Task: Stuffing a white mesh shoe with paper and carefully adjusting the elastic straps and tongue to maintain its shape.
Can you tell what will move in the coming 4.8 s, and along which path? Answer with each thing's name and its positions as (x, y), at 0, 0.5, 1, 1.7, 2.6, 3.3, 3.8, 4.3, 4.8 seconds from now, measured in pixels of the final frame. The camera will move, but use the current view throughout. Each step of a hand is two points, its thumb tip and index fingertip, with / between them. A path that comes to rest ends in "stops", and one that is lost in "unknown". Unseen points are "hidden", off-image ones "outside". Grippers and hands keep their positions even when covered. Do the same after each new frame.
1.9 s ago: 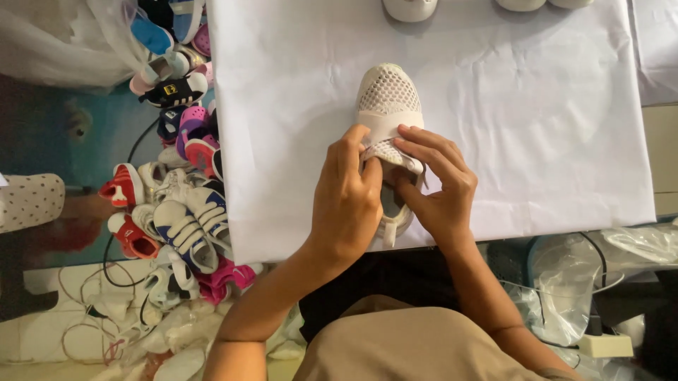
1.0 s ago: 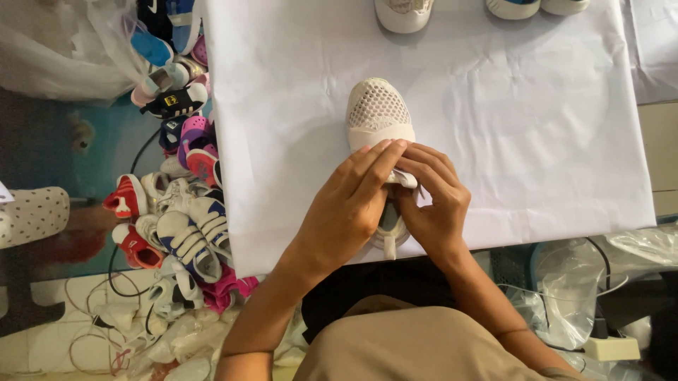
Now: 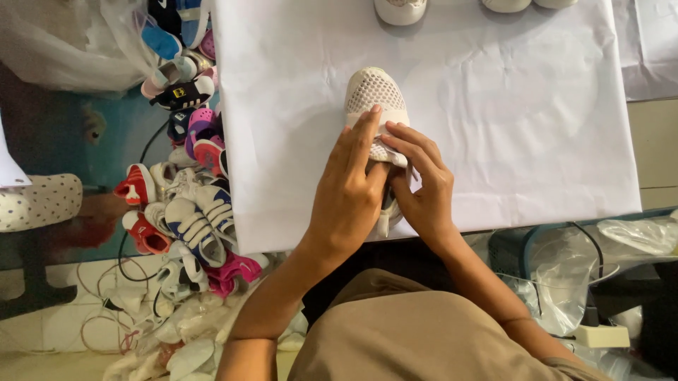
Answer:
left hand: (388, 156)/(381, 158) (389, 153)/(392, 160) (395, 157)/(391, 160) (365, 175)/(358, 176) (370, 184)/(356, 183) (372, 169)/(350, 144) (370, 168)/(356, 165) (371, 171)/(355, 180) (362, 173)/(355, 172)
right hand: (403, 166)/(385, 138) (407, 167)/(391, 137) (414, 167)/(396, 132) (398, 175)/(403, 115) (398, 172)/(394, 115) (393, 179)/(389, 110) (389, 174)/(387, 113) (395, 170)/(389, 116) (392, 163)/(379, 137)

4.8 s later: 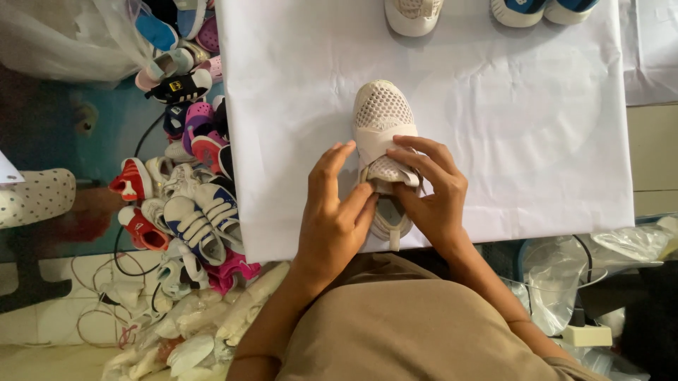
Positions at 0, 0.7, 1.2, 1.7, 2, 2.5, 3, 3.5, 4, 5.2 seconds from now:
left hand: (371, 189)/(365, 188) (369, 185)/(371, 184) (369, 182)/(372, 183) (372, 179)/(373, 182) (376, 177)/(379, 180) (378, 191)/(386, 187) (398, 201)/(389, 194) (374, 193)/(360, 197) (370, 179)/(355, 177) (382, 185)/(356, 190)
right hand: (400, 177)/(389, 153) (400, 182)/(389, 129) (400, 181)/(384, 130) (405, 178)/(383, 132) (407, 178)/(383, 131) (404, 170)/(386, 128) (405, 181)/(387, 129) (402, 184)/(390, 128) (377, 179)/(402, 118) (400, 187)/(409, 124)

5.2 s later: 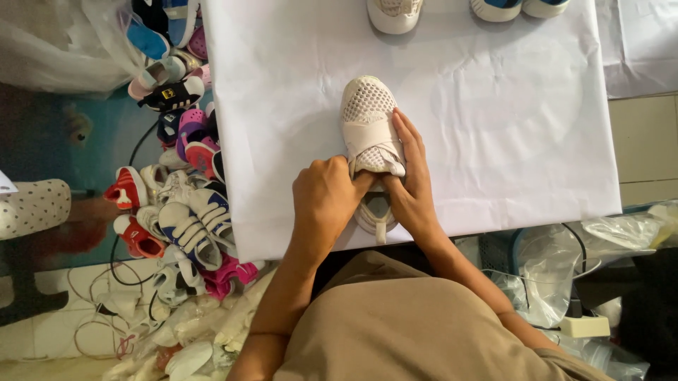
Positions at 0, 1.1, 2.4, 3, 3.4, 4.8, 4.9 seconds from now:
left hand: (369, 177)/(344, 184) (369, 175)/(345, 183) (373, 182)/(350, 171) (359, 186)/(336, 150) (366, 195)/(360, 190) (369, 177)/(352, 169) (368, 174)/(353, 171)
right hand: (387, 178)/(393, 115) (386, 177)/(391, 113) (380, 172)/(387, 119) (401, 183)/(389, 117) (396, 178)/(395, 117) (387, 176)/(394, 109) (386, 176)/(392, 107)

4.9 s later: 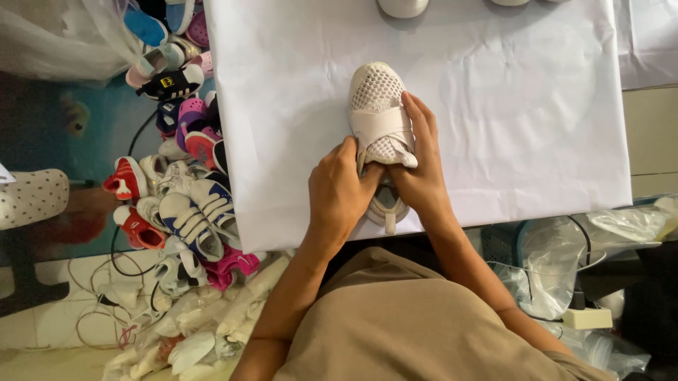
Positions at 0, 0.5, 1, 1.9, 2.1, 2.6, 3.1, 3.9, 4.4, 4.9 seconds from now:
left hand: (375, 165)/(359, 161) (368, 165)/(359, 164) (371, 164)/(355, 161) (363, 164)/(355, 160) (361, 166)/(353, 160) (376, 166)/(351, 137) (346, 159)/(352, 147) (404, 160)/(381, 171) (401, 158)/(412, 171) (389, 181)/(394, 178)
right hand: (394, 167)/(402, 96) (400, 163)/(403, 97) (403, 168)/(401, 96) (378, 158)/(399, 94) (389, 166)/(416, 102) (398, 166)/(413, 129) (412, 174)/(421, 149) (414, 167)/(412, 138) (410, 164)/(412, 136) (411, 162)/(415, 138)

